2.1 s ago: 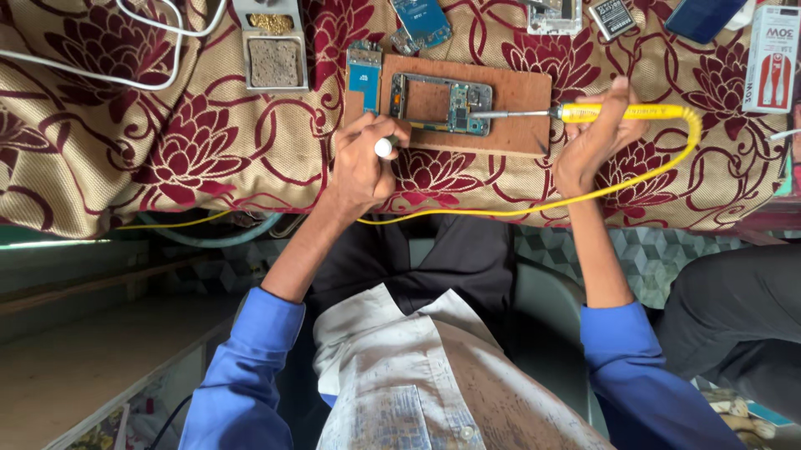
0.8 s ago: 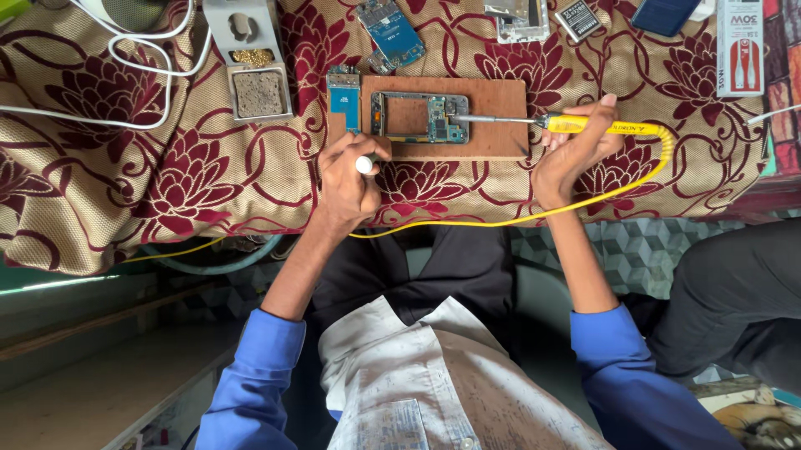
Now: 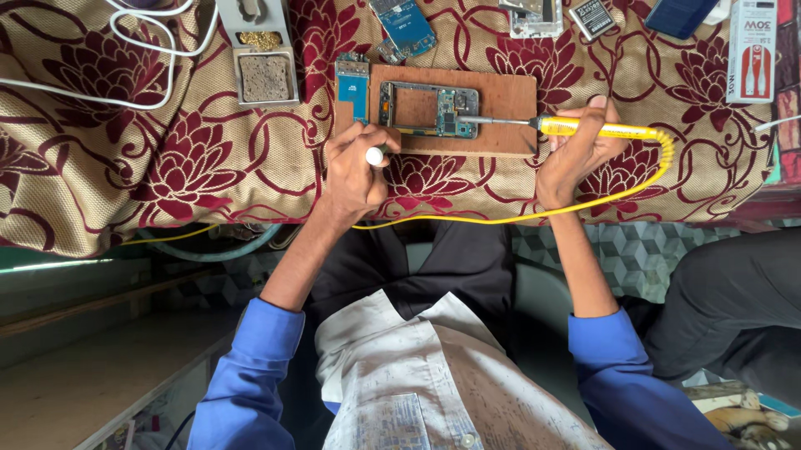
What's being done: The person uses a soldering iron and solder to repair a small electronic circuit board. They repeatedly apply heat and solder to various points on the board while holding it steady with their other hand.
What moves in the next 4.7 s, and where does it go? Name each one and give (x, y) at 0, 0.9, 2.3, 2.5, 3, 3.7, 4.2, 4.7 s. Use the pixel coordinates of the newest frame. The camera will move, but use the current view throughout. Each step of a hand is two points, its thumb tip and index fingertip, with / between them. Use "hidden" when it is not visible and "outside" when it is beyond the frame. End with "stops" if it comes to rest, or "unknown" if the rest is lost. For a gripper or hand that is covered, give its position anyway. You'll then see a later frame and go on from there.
yellow soldering iron: (559, 126) (541, 116) (547, 106) (551, 102) (556, 106) (546, 141) (554, 133) (537, 136)
green screwdriver with white cap: (379, 154) (381, 153) (377, 155) (376, 158) (365, 147) (365, 147) (370, 154) (369, 152)
left hand: (377, 160)/(385, 141) (377, 158)/(386, 140) (377, 156)/(387, 143) (376, 156)/(383, 149) (372, 141)/(375, 139) (370, 146)/(375, 138) (372, 156)/(379, 139) (377, 146)/(380, 142)
right hand: (598, 105)/(566, 119) (549, 79)/(551, 126) (555, 69)/(563, 116) (565, 67)/(569, 112) (569, 74)/(573, 117) (548, 145)/(563, 134) (577, 128)/(564, 120) (547, 140)/(539, 126)

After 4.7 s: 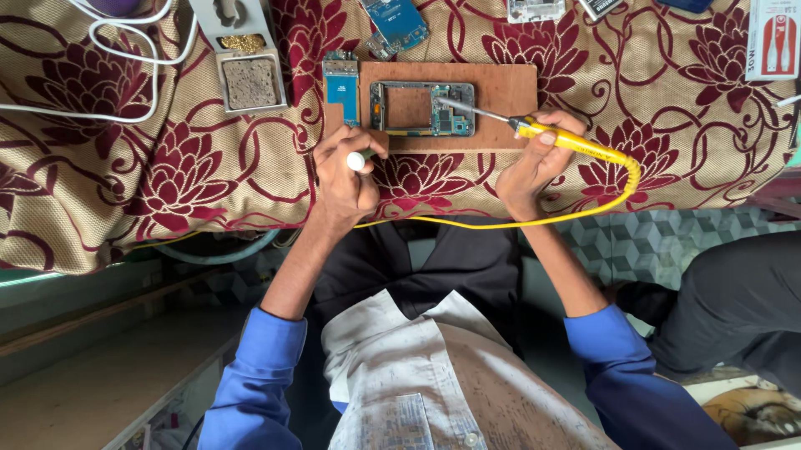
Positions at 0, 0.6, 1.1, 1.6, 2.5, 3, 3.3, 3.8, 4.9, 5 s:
yellow soldering iron: (539, 131) (540, 132) (536, 136) (534, 137) (511, 105) (510, 42) (528, 61) (563, 122) (555, 129) (553, 134)
right hand: (550, 136)/(542, 120) (555, 126)/(544, 119) (552, 128)/(542, 124) (553, 132)/(543, 127) (493, 89)/(509, 93) (502, 35)/(530, 30) (520, 40)/(527, 70) (591, 105)/(572, 124) (582, 123)/(564, 125) (581, 123)/(561, 125)

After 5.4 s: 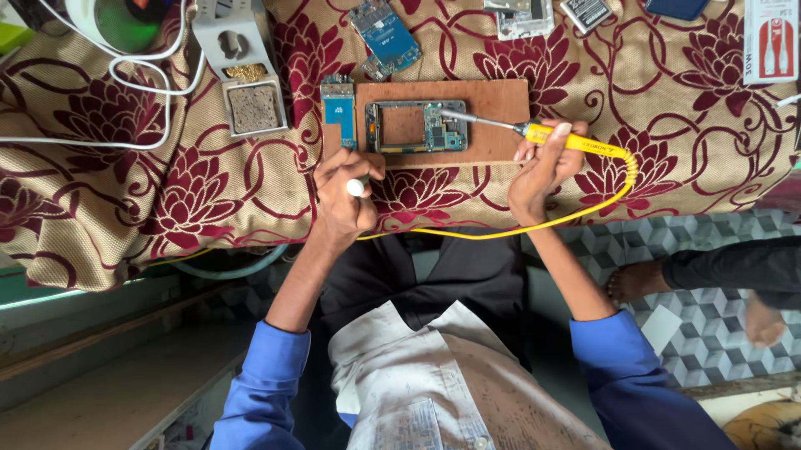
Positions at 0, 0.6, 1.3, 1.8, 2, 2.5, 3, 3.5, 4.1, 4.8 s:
yellow soldering iron: (543, 135) (537, 137) (535, 140) (528, 139) (534, 137) (531, 137) (533, 140) (529, 143) (530, 146) (547, 143)
right hand: (565, 126)/(546, 130) (553, 131)/(538, 131) (553, 133)/(537, 132) (545, 132)/(531, 132) (552, 129)/(540, 130) (552, 130)/(536, 132) (551, 131)/(538, 138) (549, 134)/(536, 137) (549, 134)/(536, 141) (572, 131)/(553, 143)

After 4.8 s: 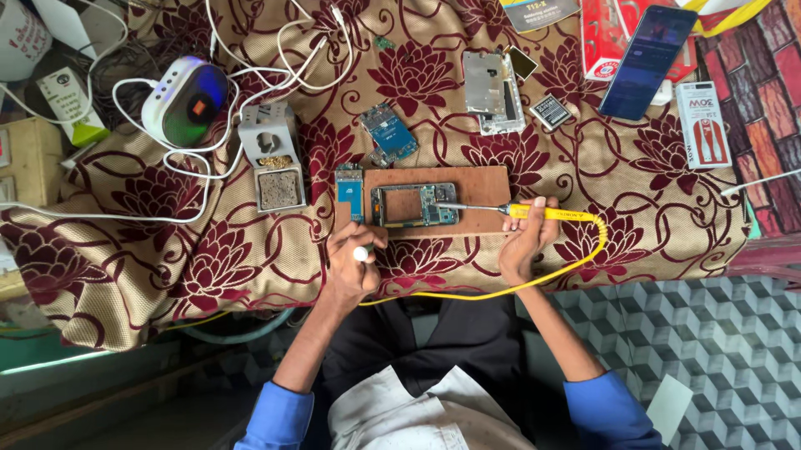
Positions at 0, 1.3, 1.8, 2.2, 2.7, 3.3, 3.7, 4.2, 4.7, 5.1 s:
left hand: (369, 245)/(374, 242) (374, 245)/(377, 240) (368, 244)/(373, 242) (370, 246)/(374, 242) (370, 245)/(376, 240) (370, 248)/(375, 244) (371, 250)/(377, 243) (367, 248)/(375, 241) (376, 262)/(378, 251) (372, 255)/(372, 251)

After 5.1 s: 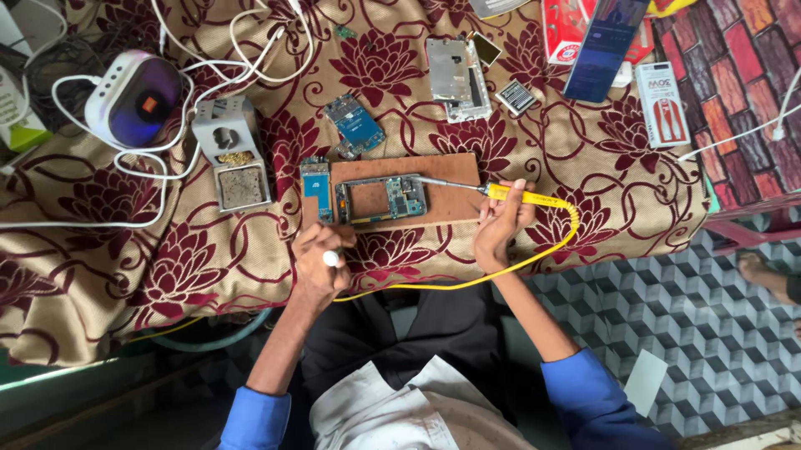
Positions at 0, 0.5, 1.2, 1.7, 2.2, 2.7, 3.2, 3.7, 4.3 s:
yellow soldering iron: (502, 193) (501, 190) (504, 187) (500, 188) (485, 196) stops
green screwdriver with white cap: (335, 255) (314, 250) (331, 239) (326, 231) (333, 236) stops
left hand: (343, 247)/(342, 243) (320, 241)/(325, 234) (336, 235)/(338, 229) (332, 231)/(337, 222) (340, 232)/(343, 226) stops
right hand: (525, 182)/(505, 188) (524, 180)/(509, 184) (527, 180)/(510, 183) (521, 182)/(504, 186) (502, 188)/(492, 191) (501, 187)/(493, 193) (501, 184)/(494, 193) (502, 182)/(492, 194) (507, 185)/(493, 189)

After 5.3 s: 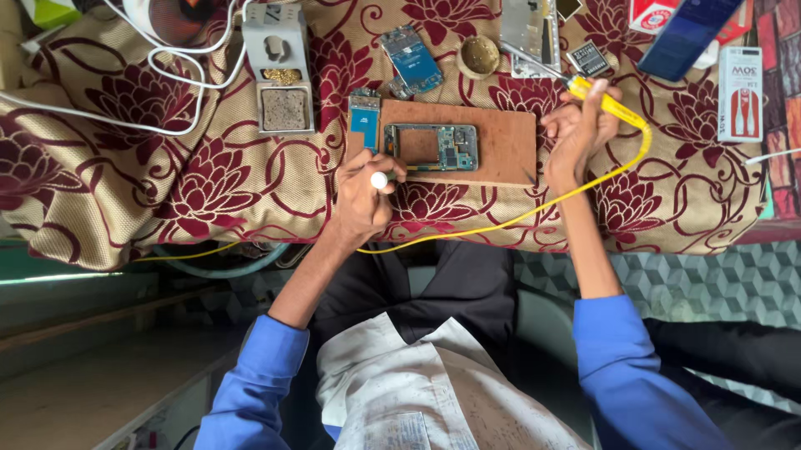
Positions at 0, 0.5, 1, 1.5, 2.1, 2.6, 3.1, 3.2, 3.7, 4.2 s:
yellow soldering iron: (583, 90) (543, 81) (585, 109) (559, 166) (547, 165) (550, 170) (549, 167) (549, 166) (548, 164) (535, 156)
left hand: (383, 188)/(392, 174) (384, 182)/(390, 173) (385, 181)/(391, 172) (384, 180)/(390, 176) (386, 180)/(391, 174) (385, 183)/(390, 178) (383, 177)/(389, 177) (383, 179)/(388, 177) (385, 178)/(386, 176) (359, 181)/(381, 172)
right hand: (606, 84)/(588, 88) (552, 75)/(549, 80) (605, 102)/(584, 100) (583, 154)/(564, 159) (570, 155)/(553, 157) (572, 158)/(555, 160) (569, 155)/(555, 162) (569, 153)/(557, 162) (561, 147)/(552, 159) (539, 139)/(535, 162)

